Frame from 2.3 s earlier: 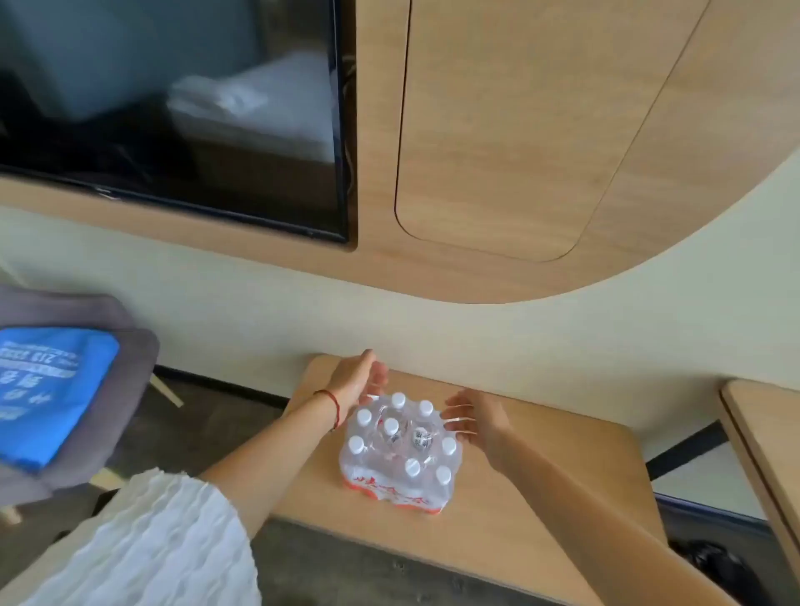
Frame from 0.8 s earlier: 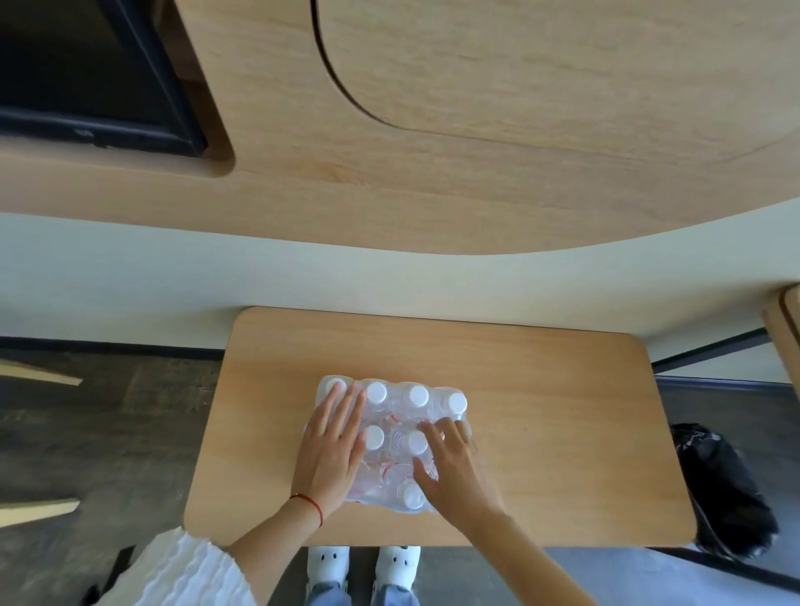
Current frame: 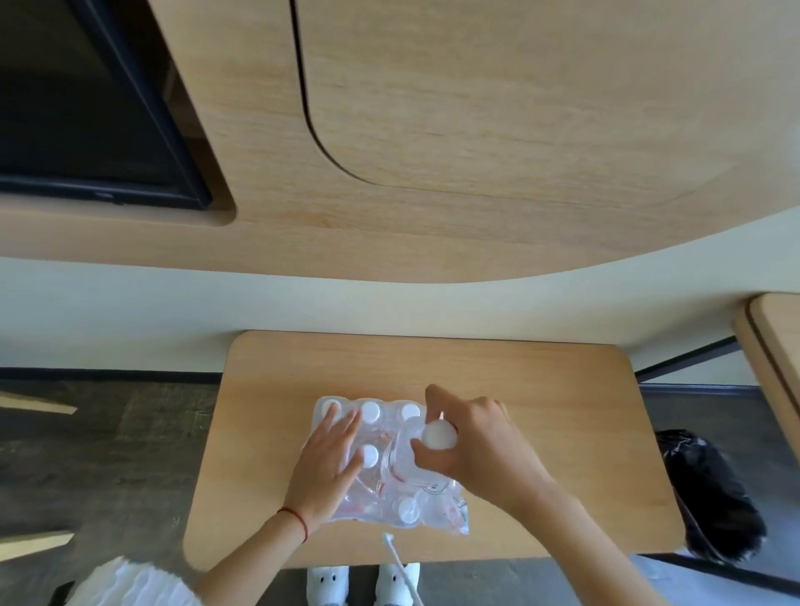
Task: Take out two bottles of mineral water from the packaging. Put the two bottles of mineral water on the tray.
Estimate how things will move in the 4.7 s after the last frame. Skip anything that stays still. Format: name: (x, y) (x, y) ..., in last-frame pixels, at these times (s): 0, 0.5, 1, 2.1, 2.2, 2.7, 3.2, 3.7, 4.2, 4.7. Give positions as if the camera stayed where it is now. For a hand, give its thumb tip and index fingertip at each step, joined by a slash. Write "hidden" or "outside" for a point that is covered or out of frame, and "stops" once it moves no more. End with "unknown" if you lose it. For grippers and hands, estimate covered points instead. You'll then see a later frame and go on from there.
clear water bottle with white cap and red-white label: (421, 452) (358, 470) (302, 463) (514, 487) (645, 533) outside outside outside outside outside
clear water bottle with white cap and red-white label: (369, 465) (367, 466) (366, 468) outside outside hidden hidden hidden outside outside
left hand: (368, 441)/(364, 406) (399, 495)/(394, 426) (337, 481)/(334, 434) (614, 546)/(566, 412) outside/(699, 461) outside outside outside outside outside
right hand: (413, 446)/(436, 430) (358, 388)/(387, 394) (358, 473)/(355, 439) outside outside unknown

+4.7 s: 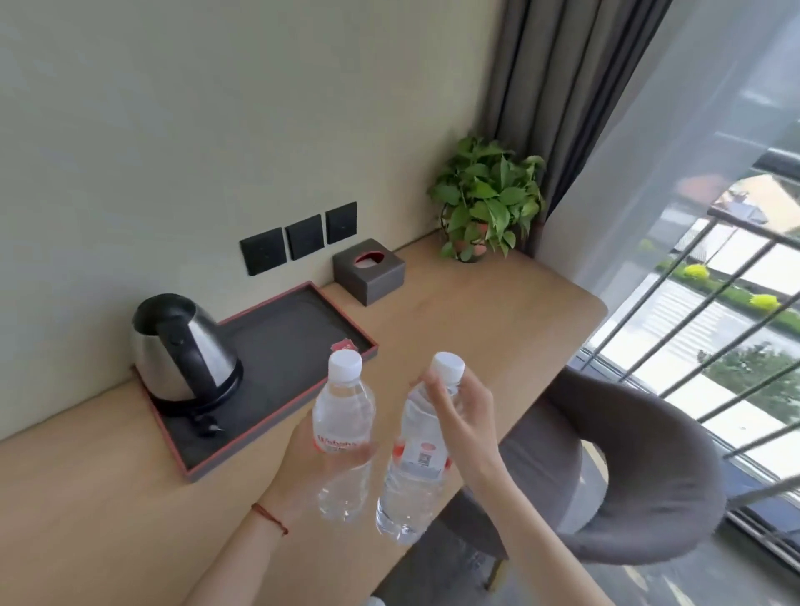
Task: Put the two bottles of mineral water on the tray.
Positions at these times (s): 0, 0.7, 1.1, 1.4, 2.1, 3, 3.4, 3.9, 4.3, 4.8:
clear water bottle with white cap and red-white label: (344, 437) (336, 379) (340, 379) (338, 369) (341, 376) (337, 367) (298, 310) (267, 284) (260, 280) (260, 279)
clear water bottle with white cap and red-white label: (420, 452) (393, 343) (382, 343) (381, 347) (319, 297) (286, 272) stops
left hand: (379, 449)/(361, 427) (365, 384)/(339, 368) (371, 384)/(336, 359) (368, 365)/(329, 340) (344, 349)/(337, 353) (354, 357)/(326, 357) (297, 287)/(282, 284) (266, 267)/(250, 262) (248, 260)/(241, 252) (240, 256)/(233, 249)
right hand: (424, 370)/(419, 386) (380, 324)/(382, 326) (368, 329)/(360, 330) (365, 339)/(372, 324) (306, 269)/(312, 255) (275, 248)/(267, 241) stops

